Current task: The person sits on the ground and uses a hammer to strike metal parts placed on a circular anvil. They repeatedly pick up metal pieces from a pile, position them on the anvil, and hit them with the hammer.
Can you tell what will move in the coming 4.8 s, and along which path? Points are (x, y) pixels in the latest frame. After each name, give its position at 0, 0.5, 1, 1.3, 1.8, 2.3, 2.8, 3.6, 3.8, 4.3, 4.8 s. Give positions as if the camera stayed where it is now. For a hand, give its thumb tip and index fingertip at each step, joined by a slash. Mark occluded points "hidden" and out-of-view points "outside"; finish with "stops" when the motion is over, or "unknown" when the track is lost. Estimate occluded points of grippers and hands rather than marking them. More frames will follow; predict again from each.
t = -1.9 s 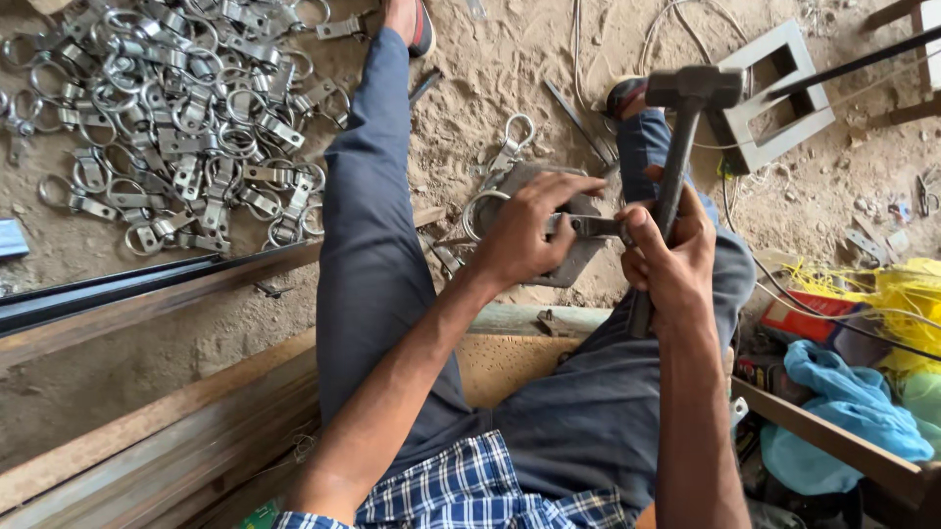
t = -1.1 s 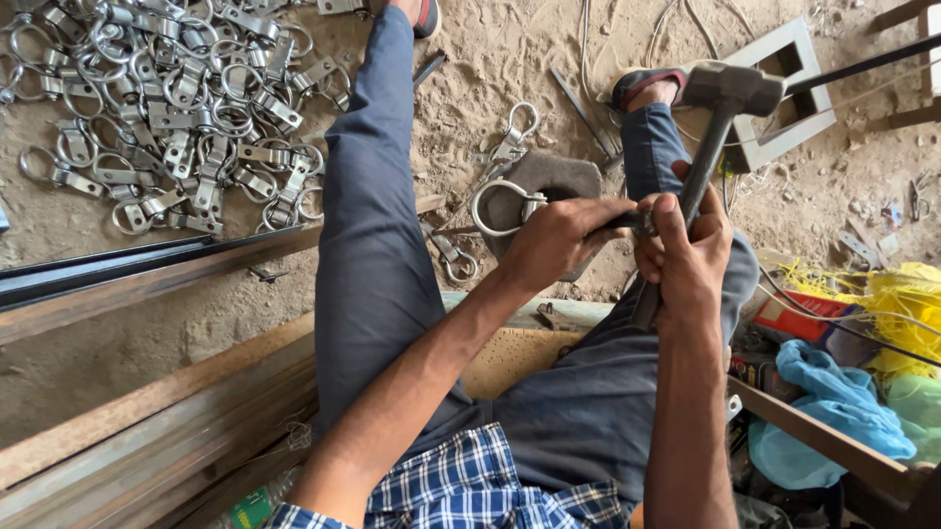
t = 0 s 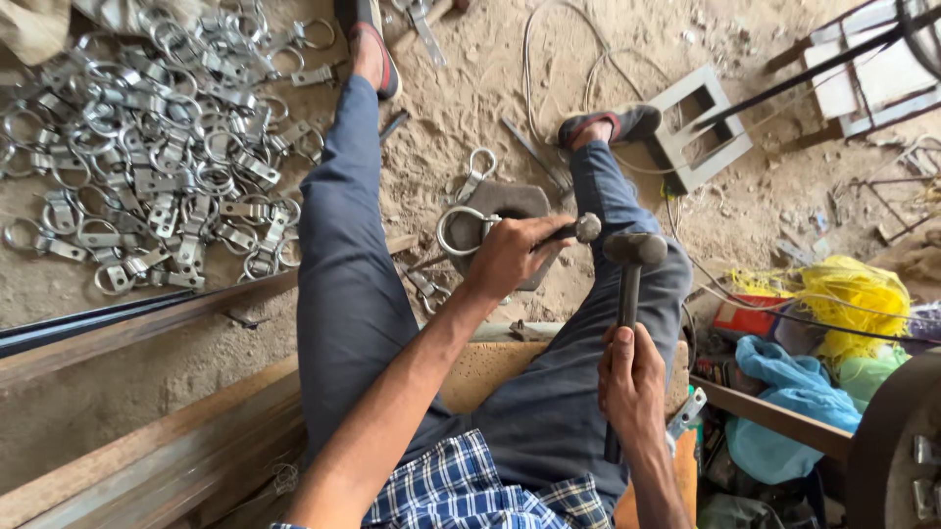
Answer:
small sledge hammer: (628, 306) (779, 378) (632, 373) (651, 365) (646, 350) (653, 349) (623, 333) (610, 360) (615, 375) (640, 336) (643, 300)
steel punch: (566, 232) (560, 234) (515, 194) (512, 209) (520, 211) (540, 216) (545, 214) (522, 229) (498, 205) (591, 131) (385, 208)
left hand: (572, 244)/(572, 217) (567, 247)/(567, 221) (547, 213)/(538, 197) (545, 221)/(539, 202) (552, 220)/(544, 204) (562, 221)/(554, 206) (563, 225)/(561, 206) (551, 232)/(536, 211) (525, 215)/(525, 215) (587, 148)/(588, 117) (396, 206)/(418, 196)
right hand: (628, 329)/(607, 343) (612, 341)/(612, 352) (644, 392)/(611, 405) (663, 379)/(627, 393) (662, 365)/(624, 382) (668, 363)/(631, 381) (629, 361)/(605, 385) (634, 385)/(601, 413) (637, 392)/(602, 411) (628, 338)/(601, 342) (610, 321)/(621, 310)

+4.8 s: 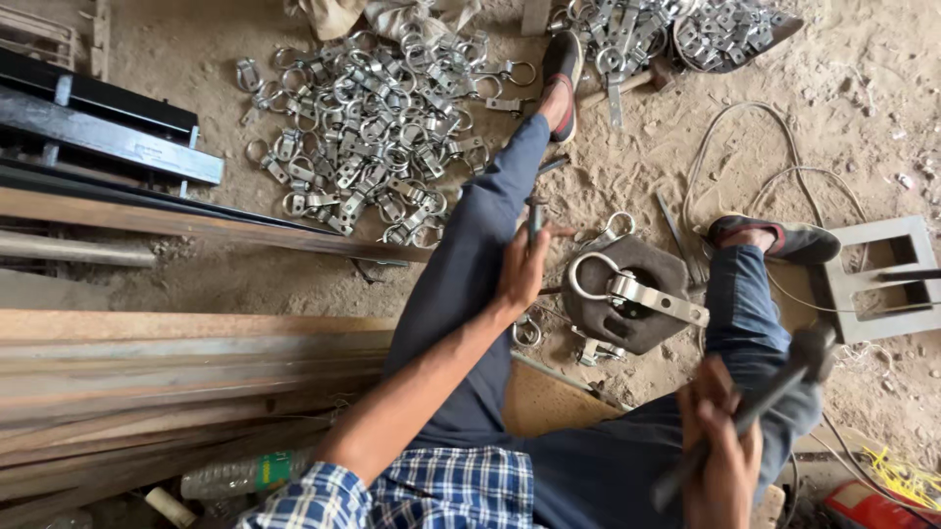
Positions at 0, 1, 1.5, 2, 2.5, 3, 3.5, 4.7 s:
small sledge hammer: (757, 404) (679, 355) (683, 363) (657, 357) (675, 359) stops
left hand: (546, 224)/(566, 225) (552, 235)/(554, 255) stops
right hand: (711, 410)/(727, 404) (646, 378)/(658, 364) (658, 371)/(663, 359) (639, 361)/(636, 347) (656, 357)/(652, 346) (660, 354)/(654, 347) stops

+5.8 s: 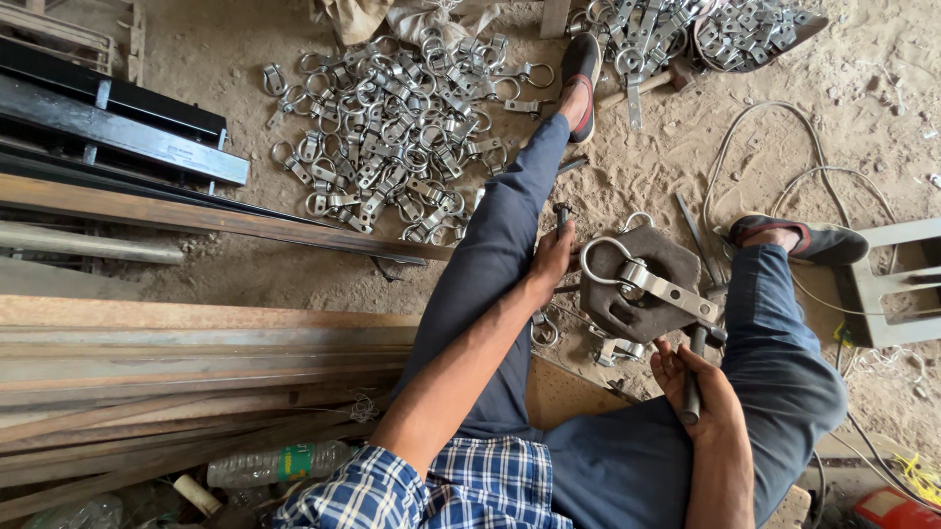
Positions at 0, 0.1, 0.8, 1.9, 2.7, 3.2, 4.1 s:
small sledge hammer: (694, 361) (695, 359) (695, 360) (703, 372) (697, 351) (708, 352) outside
steel punch: (562, 222) (563, 221) (561, 222) (551, 171) (671, 269) (677, 279) (686, 308)
left hand: (569, 223)/(575, 246) (567, 223)/(573, 247) (568, 224)/(571, 248) (562, 186)/(572, 195) (702, 292)/(697, 278) (703, 299)/(697, 288) (686, 319)/(706, 292)
right hand: (684, 348)/(674, 346) (684, 349)/(671, 347) (680, 349)/(662, 343) (681, 356)/(671, 348) (682, 343)/(680, 336) (700, 339)/(685, 338) (790, 491)/(788, 483)

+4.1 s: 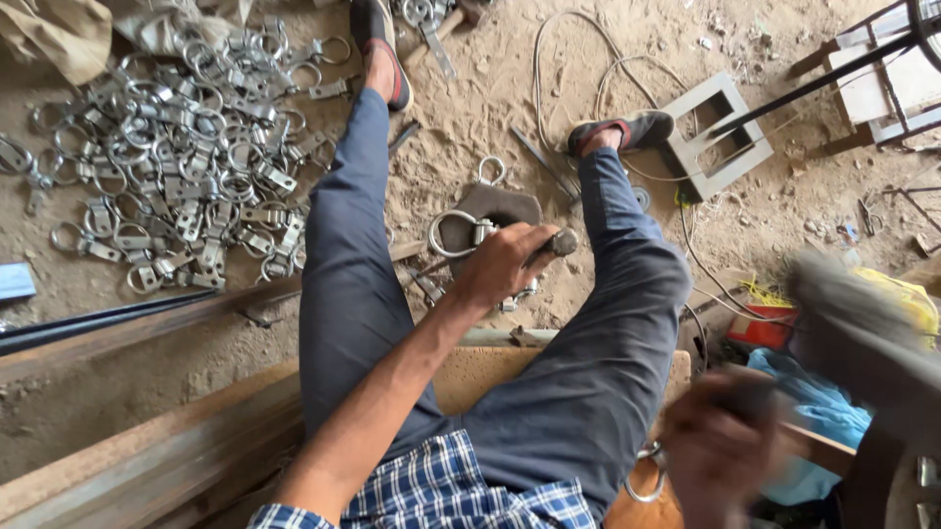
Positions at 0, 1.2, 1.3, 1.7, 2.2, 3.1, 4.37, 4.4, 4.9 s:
small sledge hammer: (809, 360) (634, 388) (634, 386) (635, 385) (635, 380) (634, 378) (627, 356) stops
steel punch: (550, 248) (516, 226) (518, 227) (524, 229) (520, 232) (527, 232) (531, 214) stops
left hand: (554, 258)/(561, 227) (543, 235)/(542, 224) (544, 236)/(540, 225) (550, 237)/(544, 224) (545, 241)/(540, 229) (548, 247)/(533, 223) (554, 219)/(546, 209) stops
right hand: (672, 391)/(671, 381) (650, 404)/(612, 418) (650, 402)/(612, 417) (650, 401)/(612, 414) (650, 394)/(613, 407) (626, 374)/(594, 394) (640, 370)/(609, 388) stops

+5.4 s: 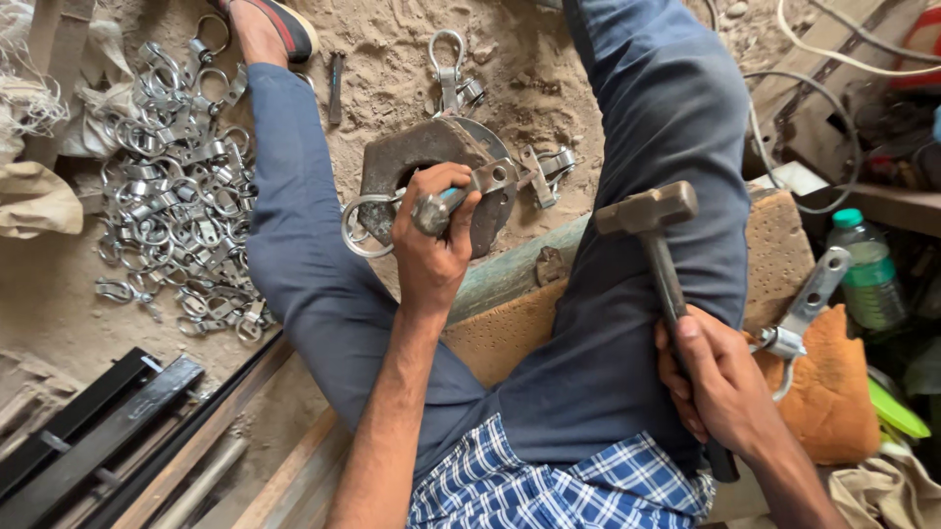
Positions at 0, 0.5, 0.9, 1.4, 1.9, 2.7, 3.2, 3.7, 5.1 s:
small sledge hammer: (670, 294) (610, 363) outside (676, 382) (706, 355) (701, 353) (683, 357) outside (707, 330)
steel punch: (444, 206) (477, 240) (499, 226) (461, 211) (439, 230) (447, 227) (488, 198) (514, 203) (433, 235)
left hand: (481, 193)/(465, 182) (497, 248)/(486, 219) (516, 246)/(503, 210) (489, 217)/(484, 190) (471, 233)/(469, 206) (481, 229)/(480, 207) (511, 210)/(490, 179) (527, 219)/(507, 180) (473, 236)/(464, 214)
right hand: (685, 317)/(661, 350) (608, 402)/(625, 414) outside (708, 427)/(662, 430) (728, 377)/(686, 391) (727, 374)/(681, 393) (687, 393)/(670, 412) (806, 429)/(798, 384) (724, 349)/(687, 378)

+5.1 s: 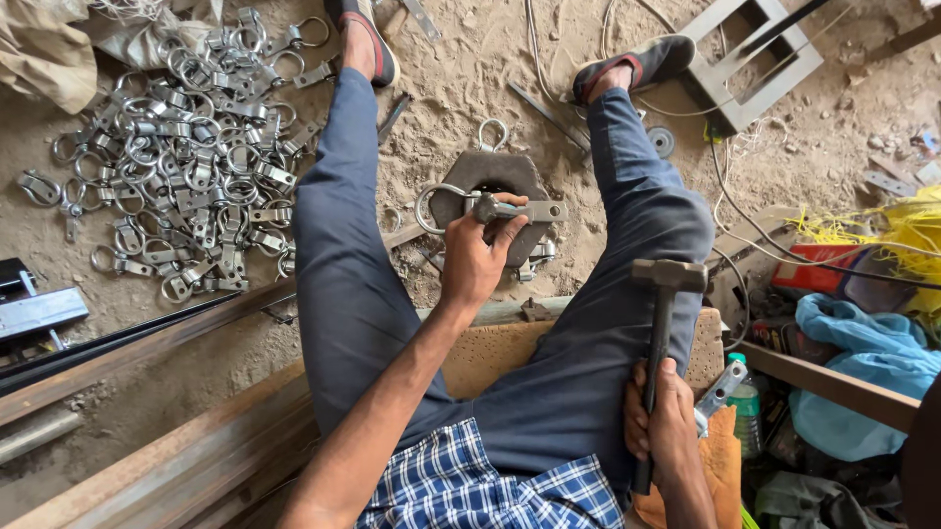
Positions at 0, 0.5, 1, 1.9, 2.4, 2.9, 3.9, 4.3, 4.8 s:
small sledge hammer: (657, 345) (655, 340) (782, 330) (605, 345) (662, 315) (650, 310) (577, 220) (568, 225) (559, 239)
steel punch: (494, 210) (515, 213) (541, 223) (382, 229) (422, 167) (587, 166) (424, 210) (429, 215) (418, 214)
metal strap with ring: (482, 209) (482, 209) (482, 209) (482, 209) (507, 205) (520, 195) (484, 233) stops
left hand: (527, 219)/(523, 203) (540, 218)/(533, 201) (547, 233)/(542, 206) (401, 242)/(411, 239) (439, 188)/(425, 180) (561, 140)/(555, 150) (437, 230)/(431, 223) (438, 234)/(438, 229) (426, 229)/(437, 207)
right hand: (668, 359)/(635, 383) (664, 359)/(633, 383) (690, 403)/(689, 404) (617, 364)/(593, 383) (666, 347)/(646, 364) (653, 339)/(636, 360) (553, 256)/(561, 242) (551, 276)/(549, 253) (543, 275)/(542, 251)

